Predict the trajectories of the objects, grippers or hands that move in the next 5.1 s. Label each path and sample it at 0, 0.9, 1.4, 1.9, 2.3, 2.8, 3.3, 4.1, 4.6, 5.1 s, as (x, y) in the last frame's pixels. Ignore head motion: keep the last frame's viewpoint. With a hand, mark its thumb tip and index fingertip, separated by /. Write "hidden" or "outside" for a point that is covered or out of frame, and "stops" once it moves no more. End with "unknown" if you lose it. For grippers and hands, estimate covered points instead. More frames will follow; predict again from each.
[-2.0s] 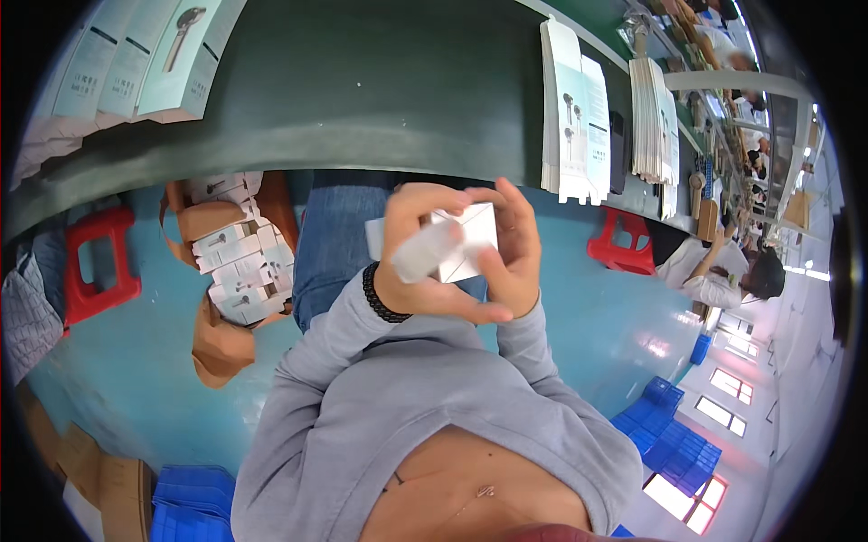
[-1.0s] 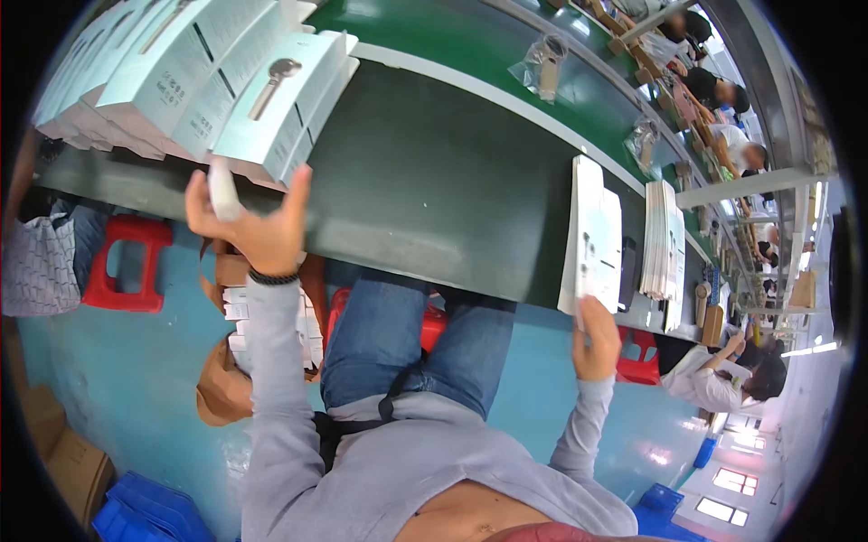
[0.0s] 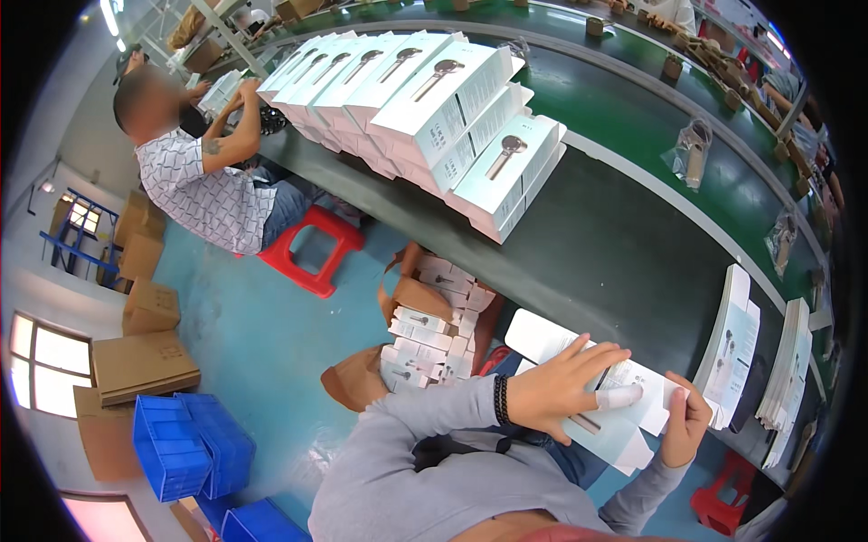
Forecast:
white and teal product box: (597, 390) (632, 409) (654, 416) (634, 404) (633, 404) (629, 399) (536, 170) (518, 142) stops
white and teal product box: (728, 350) (728, 350) (728, 350) (728, 350) (728, 350) (728, 350) (728, 350) (743, 371) (635, 379) (655, 399)
left hand: (573, 432)/(637, 389) (597, 464)/(646, 376) (619, 459)/(667, 392) (627, 411)/(645, 369) (624, 454)/(657, 393) (636, 446)/(642, 342) (509, 248)/(409, 185) (632, 367)/(662, 358) (599, 414)/(652, 390) (643, 419)/(659, 361)
right hand: (674, 392)/(667, 381) (658, 443)/(669, 364) (629, 437)/(679, 386) (633, 422)/(662, 385) (626, 403)/(628, 397) (599, 424)/(657, 378) (677, 413)/(715, 382) (721, 467)/(730, 455) (669, 438)/(667, 422) (649, 420)/(675, 394)

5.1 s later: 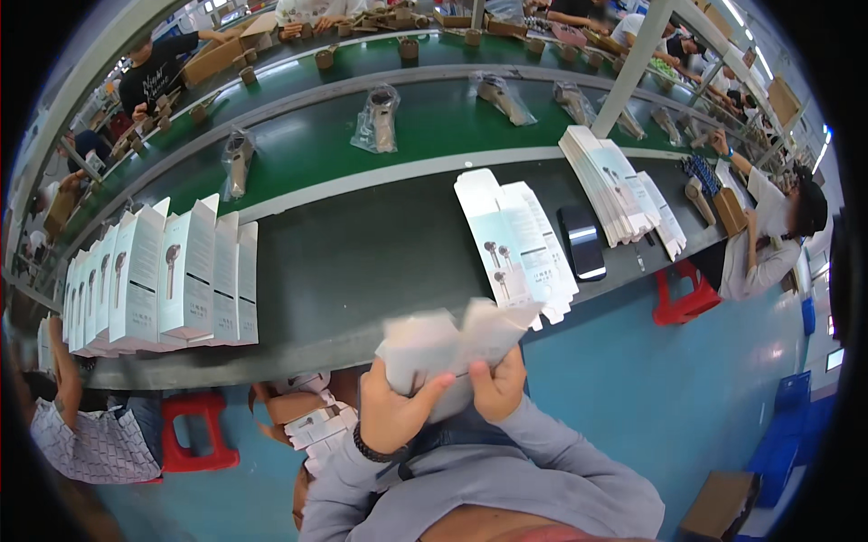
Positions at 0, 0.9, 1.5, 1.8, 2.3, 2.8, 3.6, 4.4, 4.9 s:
white and teal product box: (450, 352) (437, 364) (427, 380) (421, 385) (372, 400) (160, 261) stops
white and teal product box: (515, 247) (515, 247) (515, 247) (515, 247) (515, 247) (515, 247) (423, 269) (442, 329) (446, 326)
left hand: (449, 379)/(413, 328) (458, 427)/(432, 349) (453, 402)/(390, 364) (481, 431)/(404, 393) (390, 447)/(356, 372) (147, 308)/(107, 311) (351, 372)/(331, 333) (442, 355)/(400, 305) (475, 395)/(418, 314)
right hand: (466, 369)/(477, 326) (443, 400)/(452, 325) (456, 387)/(448, 363) (436, 382)/(436, 354) (435, 426)/(425, 349) (529, 335)/(520, 293) (531, 342)/(525, 332) (453, 368)/(466, 323) (509, 370)/(503, 295)

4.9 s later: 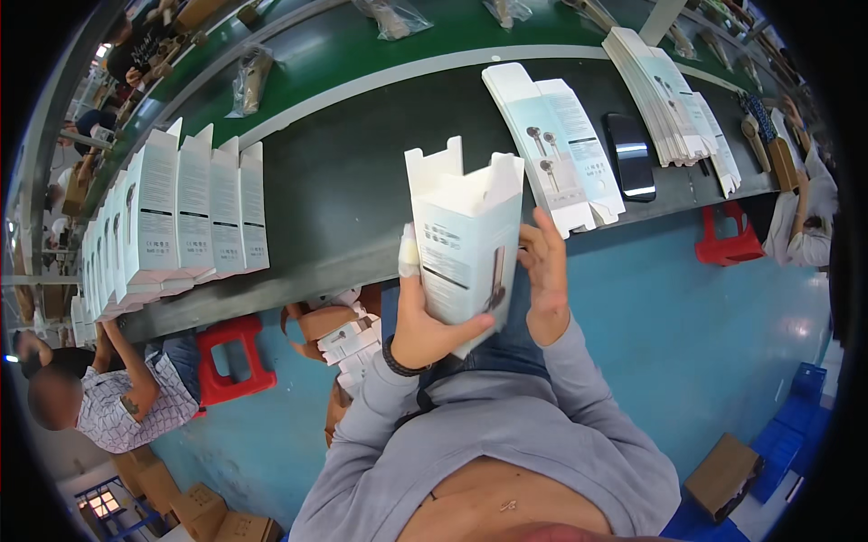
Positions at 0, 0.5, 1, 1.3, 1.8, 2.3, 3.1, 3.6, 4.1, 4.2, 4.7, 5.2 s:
white and teal product box: (464, 244) (471, 283) (462, 300) (445, 303) (368, 322) (260, 213) (273, 204) stops
white and teal product box: (553, 149) (553, 149) (553, 149) (553, 149) (553, 149) (553, 149) (453, 277) (441, 274) (482, 277) (461, 286) (465, 291) (452, 303)
left hand: (493, 330)/(432, 229) (488, 336)/(485, 261) (493, 338)/(430, 280) (508, 355)/(430, 308) (401, 384)/(291, 302) (285, 261)/(221, 281) (451, 319)/(490, 317) (407, 301)/(381, 254) (478, 381)/(439, 287) (457, 369)/(451, 281) (464, 301)/(418, 260) (505, 373)/(410, 306)
right hand: (533, 306)/(532, 209) (485, 334)/(505, 243) (487, 305)/(480, 282) (462, 297)/(472, 271) (425, 336)/(386, 298) (566, 245)/(564, 195) (535, 310)/(526, 303) (505, 308)/(524, 228) (481, 335)/(491, 232) (466, 347)/(484, 241) (490, 309)/(488, 261) (464, 297)/(465, 279)

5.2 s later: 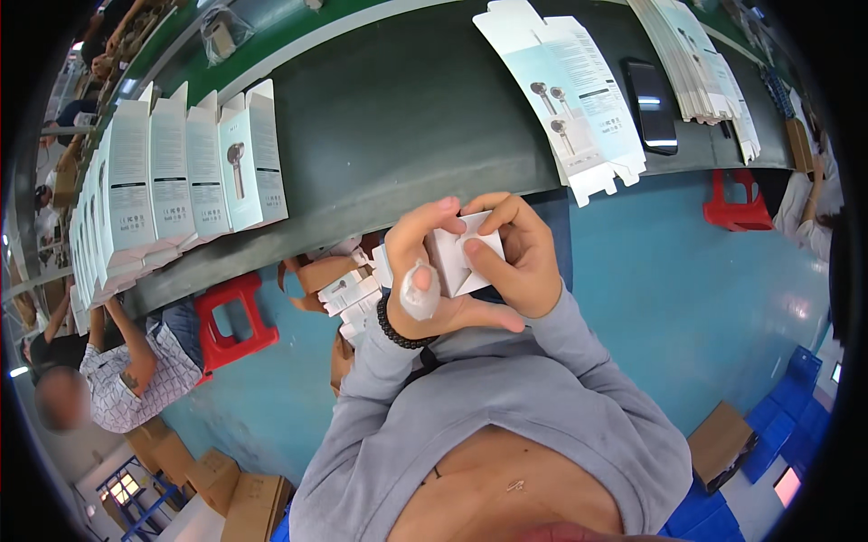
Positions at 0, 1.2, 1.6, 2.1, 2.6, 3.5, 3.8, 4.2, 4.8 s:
white and teal product box: (461, 255) (230, 162) stops
white and teal product box: (567, 102) (568, 99) (415, 210) (402, 237) (456, 214) (453, 219) (462, 244) (442, 263) (414, 258)
left hand: (520, 336)/(414, 267) (256, 223)/(185, 253) (472, 255)/(478, 227) (448, 299)/(465, 235) (438, 261)/(407, 183) (454, 309)/(436, 209) (464, 249)/(404, 197) (510, 318)/(399, 286) (451, 339)/(308, 234)
right hand: (475, 248)/(475, 228) (608, 204)/(602, 181) (572, 252)/(558, 242) (536, 233)/(524, 234) (474, 255)/(465, 214) (465, 278)/(491, 173) (481, 267)/(496, 182) (462, 251)/(450, 224) (441, 320)/(433, 207)

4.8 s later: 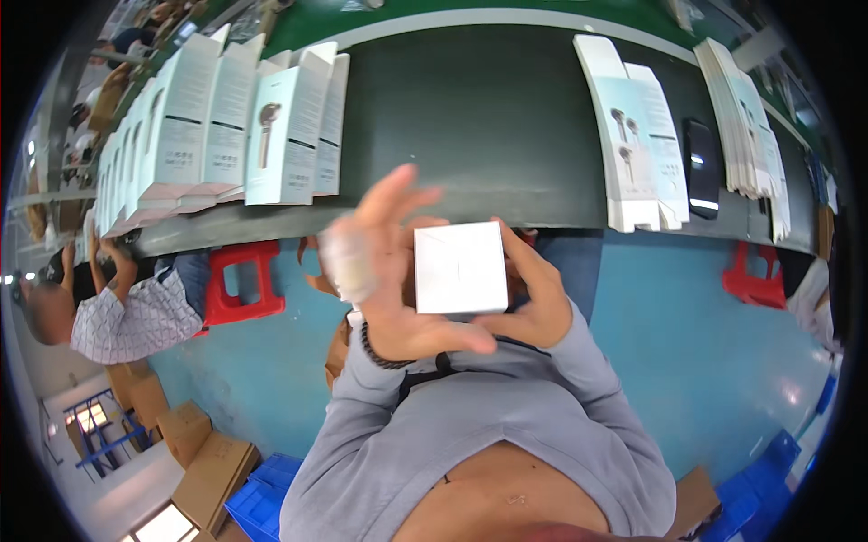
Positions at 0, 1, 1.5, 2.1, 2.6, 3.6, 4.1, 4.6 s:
white and teal product box: (460, 268) (248, 124) stops
white and teal product box: (632, 138) (632, 138) (648, 142) (504, 260) (545, 247) (530, 254) (519, 273) (501, 265)
left hand: (490, 353)/(382, 224) (273, 171)/(187, 192) (386, 205)/(258, 213) (501, 304)/(541, 239) (521, 251)/(510, 219) (532, 315)/(540, 241) (526, 293)/(516, 249) (532, 340)/(465, 259)
right hand: (473, 333)/(490, 224) (623, 238)/(633, 194) (719, 282)/(721, 262) (616, 246)/(607, 235) (562, 254)/(575, 224) (522, 312)/(565, 215) (548, 285)/(560, 249) (506, 273)/(521, 220)

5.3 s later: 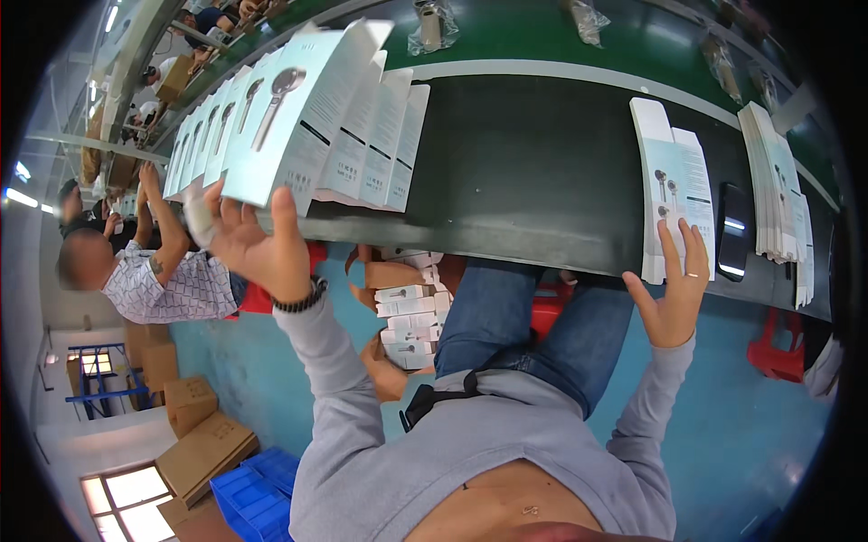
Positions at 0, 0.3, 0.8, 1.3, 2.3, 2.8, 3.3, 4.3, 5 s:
white and teal product box: (674, 190) (674, 190) (715, 220) (539, 300) (558, 262) (554, 292) (549, 305) (493, 282) (427, 160)
white and teal product box: hidden hidden (670, 209) (670, 209) (670, 209) (670, 209) (670, 209) (670, 209) (667, 190)
left hand: (282, 194)/(194, 195) (296, 162)/(240, 160) (382, 209)/(267, 206) (527, 329)/(588, 297) (551, 349)/(531, 244) (545, 360)/(567, 274) (558, 320)/(552, 266) (476, 354)/(387, 257) (459, 235)/(379, 219)
right hand: (631, 280)/(671, 228) (654, 296)/(667, 256) (734, 318)/(738, 305) (630, 313)/(626, 301) (607, 327)/(621, 248) (545, 345)/(590, 265) (577, 320)/(582, 289) (521, 312)/(526, 253) (682, 305)/(687, 279)

